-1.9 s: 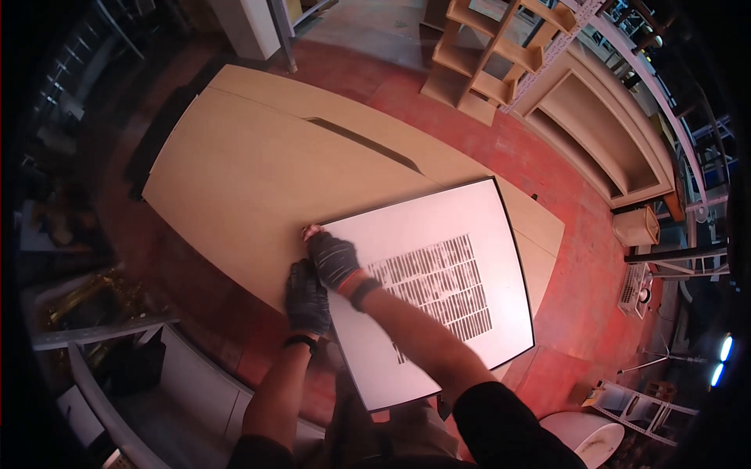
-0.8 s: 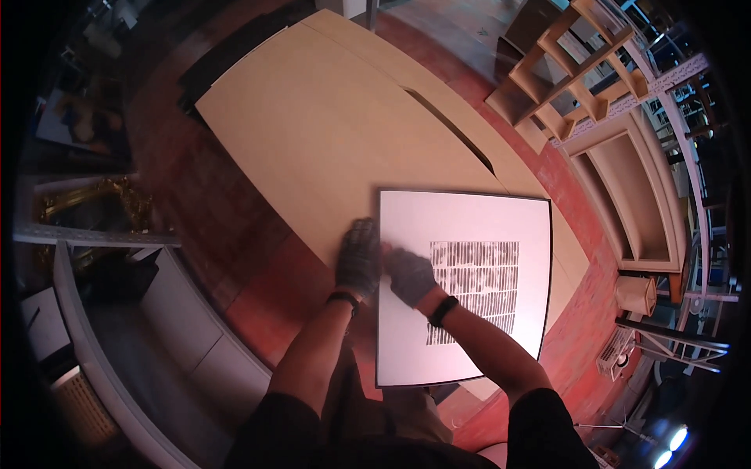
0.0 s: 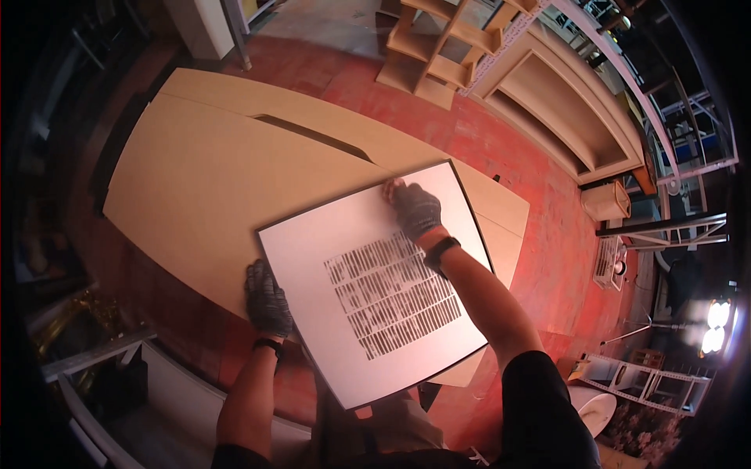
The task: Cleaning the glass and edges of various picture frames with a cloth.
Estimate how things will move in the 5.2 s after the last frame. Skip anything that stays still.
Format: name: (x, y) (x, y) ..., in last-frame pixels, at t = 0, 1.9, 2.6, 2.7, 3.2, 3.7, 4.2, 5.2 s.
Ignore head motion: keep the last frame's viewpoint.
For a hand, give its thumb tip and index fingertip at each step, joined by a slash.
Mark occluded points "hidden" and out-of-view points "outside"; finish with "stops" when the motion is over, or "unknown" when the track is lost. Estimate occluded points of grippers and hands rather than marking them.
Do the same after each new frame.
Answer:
red and white checked cloth: (394, 189) (466, 306) (486, 257) (482, 257) (436, 236) (353, 240) (288, 255) (303, 257)
right hand: (406, 191)/(405, 183) (452, 320)/(451, 315) (475, 265)/(475, 252) (464, 267)/(464, 255) (430, 251)/(426, 246) (366, 251)/(366, 245) (305, 261)/(295, 256) (320, 270)/(310, 267)

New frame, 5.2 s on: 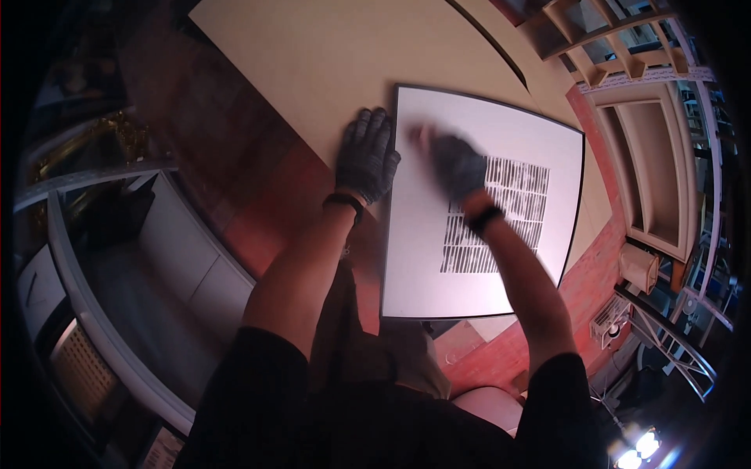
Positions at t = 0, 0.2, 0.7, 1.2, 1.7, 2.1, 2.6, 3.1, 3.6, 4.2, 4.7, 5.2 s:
red and white checked cloth: (421, 136) (416, 145) (415, 149) (433, 197) (448, 305) (515, 154) (571, 161) (559, 267) (576, 161) (428, 285) (523, 292) (408, 185)
left hand: (394, 154)/(387, 120) (394, 153)/(387, 117) (393, 151)/(387, 116) (391, 153)/(385, 117) (390, 154)/(383, 119) (383, 154)/(380, 119) (381, 156)/(379, 120) (381, 154)/(380, 119) (377, 153)/(378, 117) (382, 149)/(380, 114) (390, 148)/(384, 115) (394, 148)/(388, 116)
right hand: (433, 158)/(422, 150) (432, 170)/(422, 160) (426, 178)/(416, 167) (445, 206)/(438, 201) (456, 300)/(451, 299) (520, 173)/(521, 170) (570, 170)/(571, 173) (564, 259)/(558, 266) (576, 169)/(576, 173) (429, 306)/(428, 297) (504, 298)/(501, 295) (414, 213)/(408, 202)

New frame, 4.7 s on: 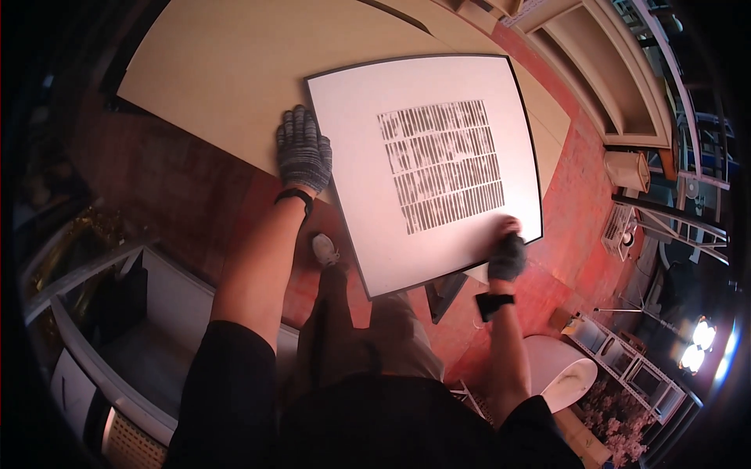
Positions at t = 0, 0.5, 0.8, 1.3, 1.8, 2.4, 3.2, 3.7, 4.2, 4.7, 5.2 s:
black-framed striped print: (442, 163) (442, 163) (442, 163) (442, 163) (442, 163) (438, 159) hidden (130, 443) (220, 380) (274, 403) (303, 388)
red and white checked cloth: (509, 227) (350, 167) (375, 284) (364, 253) (488, 222) (494, 233) (458, 224) (440, 229) (410, 268) (388, 274) (352, 290)
left hand: (323, 141)/(307, 114) (327, 140)/(311, 113) (330, 139)/(312, 113) (326, 141)/(311, 113) (316, 166)/(309, 150) (336, 211)/(340, 210) (106, 425)/(79, 376) (186, 429)/(179, 428) (250, 377)/(254, 382) (290, 413)/(294, 417) (313, 423)/(318, 425)
right hand: (492, 241)/(488, 239) (366, 190)/(356, 182) (383, 281)/(375, 277) (382, 262)/(370, 255) (480, 232)/(484, 226) (498, 227)/(499, 227) (463, 209)/(457, 215) (432, 217)/(432, 221) (396, 260)/(403, 255) (380, 268)/(381, 262) (337, 286)/(342, 280)

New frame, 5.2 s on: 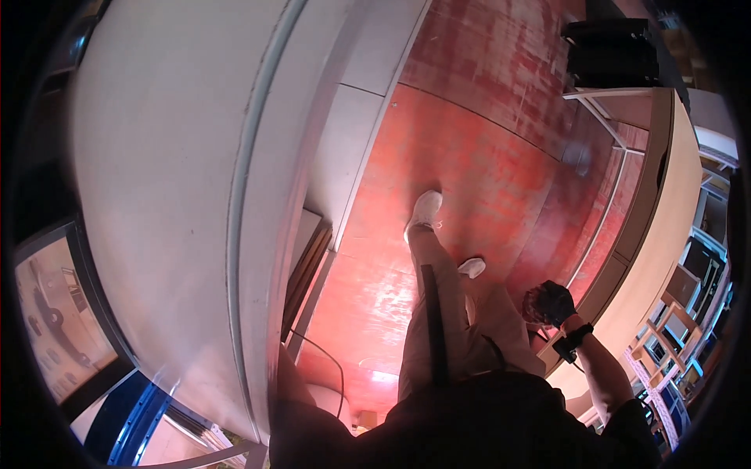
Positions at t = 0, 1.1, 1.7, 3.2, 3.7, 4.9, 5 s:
red and white checked cloth: (534, 305) (518, 349) (443, 345) (484, 435) outside (695, 376) (697, 369)
black-framed dark picture with white mat: hidden hidden (476, 339) (497, 426) (569, 455) (657, 388) (656, 387)
left hand: (238, 251)/(227, 251) (432, 169)/(426, 171) (512, 171)/(507, 171) (532, 262)/(533, 255) (576, 417)/(594, 408) (679, 362)/(684, 358) (683, 358)/(688, 353)
right hand: (536, 291)/(535, 291) (530, 338)/(526, 338) (456, 348)/(450, 346) (492, 433)/(487, 433) outside (685, 379)/(696, 372) (685, 373)/(699, 366)

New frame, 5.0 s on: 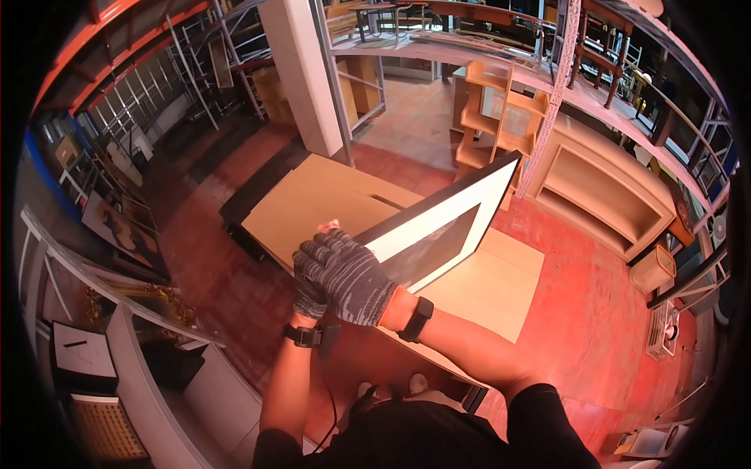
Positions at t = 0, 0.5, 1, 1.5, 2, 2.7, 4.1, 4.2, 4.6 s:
red and white checked cloth: (329, 229) (434, 187) (339, 222) (468, 181) (531, 175) (508, 197) (498, 190) (496, 187) (387, 228)
black-framed dark picture with white mat: (428, 246) (416, 257) (428, 253) (409, 266) (410, 261) (416, 248) (431, 267) (431, 266) (450, 258)
left hand: (339, 261)/(338, 248) (348, 270)/(341, 249) (322, 268)/(318, 251) (312, 266)/(309, 245) (312, 268)/(306, 245) (291, 281)/(285, 259) (354, 279)/(352, 258) (354, 279)/(351, 259) (346, 282)/(340, 266)
right hand: (318, 279)/(303, 253) (445, 201)/(426, 183) (325, 262)/(317, 241) (462, 208)/(451, 189) (529, 171)/(524, 170) (514, 173)/(507, 170) (495, 201)/(481, 185) (487, 203)/(474, 186) (397, 248)/(390, 232)

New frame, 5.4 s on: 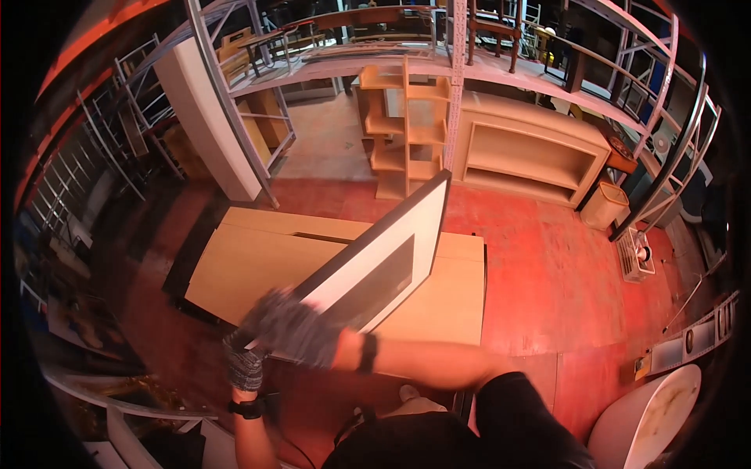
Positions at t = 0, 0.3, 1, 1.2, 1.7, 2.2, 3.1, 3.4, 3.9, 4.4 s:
red and white checked cloth: (279, 295) (450, 168) (455, 131) (423, 102) (238, 241) (216, 342) (236, 319) (412, 189) (373, 217) hidden
black-framed dark picture with white mat: (371, 286) (361, 290) (370, 277) (369, 271) (321, 306) (342, 299) (357, 289) stops
left hand: (275, 343)/(266, 328) (274, 336)/(265, 324) (267, 352)/(259, 342) (285, 357)/(277, 351) (275, 311)/(263, 294) (270, 331)/(256, 320) (266, 329)/(252, 316) (263, 331)/(251, 321) (257, 333)/(247, 323) (255, 343)/(243, 333)
right hand: (286, 312)/(271, 291) (451, 172)/(445, 162) (457, 146)/(457, 152) (426, 110)/(428, 110) (247, 240)/(241, 208) (228, 347)/(215, 319) (264, 322)/(246, 303) (409, 193)/(398, 186) (389, 221)/(375, 213) (438, 198)/(432, 200)

